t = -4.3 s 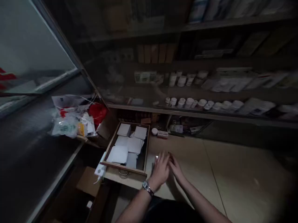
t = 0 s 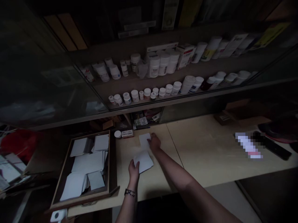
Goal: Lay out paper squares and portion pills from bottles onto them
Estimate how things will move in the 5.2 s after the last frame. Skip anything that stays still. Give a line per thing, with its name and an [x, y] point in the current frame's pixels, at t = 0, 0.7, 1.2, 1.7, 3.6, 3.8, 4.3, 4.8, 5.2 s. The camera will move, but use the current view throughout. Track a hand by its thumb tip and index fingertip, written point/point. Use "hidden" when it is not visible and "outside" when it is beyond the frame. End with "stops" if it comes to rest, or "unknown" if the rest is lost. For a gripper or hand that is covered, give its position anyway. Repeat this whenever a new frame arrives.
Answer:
stack of white paper squares: [143, 162] [146, 158] [147, 151] [147, 153] [159, 153] [166, 152] [167, 157] [164, 153] [170, 150]
white paper square: hidden hidden hidden [152, 147] [159, 137] stops
white paper square: hidden hidden hidden hidden [171, 134] [168, 147] [167, 154] [173, 134] [174, 134]
left hand: [139, 161]/[138, 159] [143, 157]/[140, 154] [144, 150]/[142, 148] [142, 150]/[141, 149] [155, 151]/[153, 150] [160, 149]/[158, 148] [161, 154]/[159, 153] [158, 152]/[156, 152] [164, 149]/[161, 148]
right hand: [149, 140]/[152, 135] [151, 156]/[153, 158] [153, 149]/[154, 151] [158, 145]/[158, 147] [177, 136]/[176, 139] [172, 146]/[174, 148] [172, 152]/[174, 154] [177, 133]/[178, 135] [179, 137]/[178, 136]

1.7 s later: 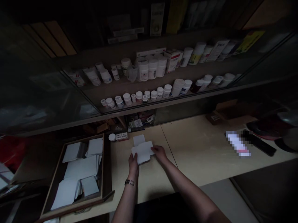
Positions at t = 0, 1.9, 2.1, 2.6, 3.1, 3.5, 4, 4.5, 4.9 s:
stack of white paper squares: [141, 155] [152, 155] [158, 154] [159, 159] [156, 155] [161, 152] [168, 155] [173, 159] [174, 155]
white paper square: [146, 149] [153, 138] stops
white paper square: hidden [164, 136] [161, 149] [160, 156] [166, 136] stops
white paper square: hidden hidden hidden hidden hidden hidden [178, 142] [181, 133] [182, 132]
left hand: [136, 153]/[136, 151] [149, 153]/[148, 152] [154, 151]/[152, 150] [155, 155]/[153, 154] [152, 154]/[150, 154] [158, 150]/[155, 150] [166, 153]/[163, 153] [171, 156]/[167, 156] [172, 152]/[168, 151]
right hand: [152, 146]/[152, 149] [170, 137]/[170, 140] [166, 147]/[167, 149] [166, 153]/[168, 155] [171, 134]/[172, 136] [172, 138]/[172, 137] [183, 142]/[182, 144] [187, 133]/[186, 132] [180, 150]/[181, 150]

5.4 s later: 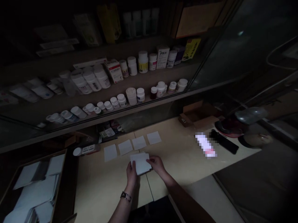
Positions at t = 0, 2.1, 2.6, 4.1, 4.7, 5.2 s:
stack of white paper squares: [140, 164] [120, 181] [99, 190] [103, 181] [113, 180] [127, 175]
white paper square: [143, 161] [168, 133] stops
left hand: [135, 160]/[136, 160] [113, 181]/[113, 179] [93, 188]/[95, 184] [97, 180]/[100, 178] [107, 177]/[110, 175] [120, 172]/[123, 171]
right hand: [146, 160]/[147, 163] [126, 178]/[129, 177] [115, 171]/[116, 174] [131, 162]/[133, 164] [131, 164]/[133, 162] [135, 169]/[136, 170]

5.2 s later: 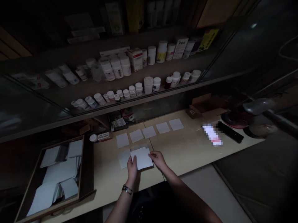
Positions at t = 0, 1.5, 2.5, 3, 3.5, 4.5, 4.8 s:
stack of white paper squares: [142, 159] [154, 156] [158, 156] [157, 153] [164, 151] [159, 156] [148, 165]
white paper square: hidden [161, 151] [155, 145] stops
white paper square: hidden hidden [161, 152] [169, 144] stops
white paper square: hidden hidden hidden hidden [172, 146] [185, 138] [185, 138]
left hand: [136, 155]/[137, 156] [151, 153]/[150, 153] [154, 153]/[152, 153] [154, 152]/[152, 152] [160, 146]/[159, 147] [156, 153]/[155, 155] [144, 162]/[144, 163]
right hand: [148, 154]/[149, 156] [166, 146]/[166, 149] [168, 146]/[167, 151] [176, 140]/[176, 138] [178, 142]/[176, 145] unknown

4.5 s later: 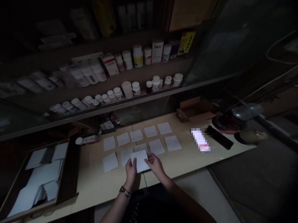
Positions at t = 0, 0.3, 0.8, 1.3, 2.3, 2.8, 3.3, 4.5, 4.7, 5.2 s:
stack of white paper squares: [140, 161] [128, 170] [104, 189] [88, 189] [105, 189] [105, 184] [119, 184] [130, 179] [132, 178] [140, 176]
white paper square: hidden hidden hidden hidden [109, 188] [128, 177] stops
left hand: [136, 158]/[137, 159] [124, 167]/[126, 167] [97, 187]/[102, 184] [82, 188]/[86, 187] [99, 184]/[105, 181] [98, 182]/[102, 180] [114, 180]/[117, 178] unknown

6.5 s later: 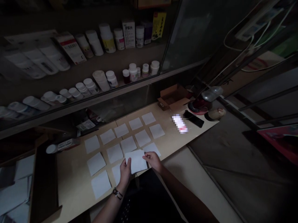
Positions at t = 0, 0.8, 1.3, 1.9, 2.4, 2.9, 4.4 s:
stack of white paper squares: [136, 161] [133, 161] [132, 162] [115, 169] [62, 182] outside outside
white paper square: [139, 159] [165, 145] stops
left hand: [131, 158]/[132, 158] [128, 158]/[129, 161] [126, 160]/[128, 160] [109, 169]/[106, 164] [50, 191]/[49, 180] outside [71, 166]/[68, 156]
right hand: [142, 157]/[144, 160] [168, 142]/[169, 143] [156, 146]/[154, 144] [119, 163]/[121, 164] [73, 173]/[74, 175] [17, 203]/[13, 205] [72, 150]/[69, 144]

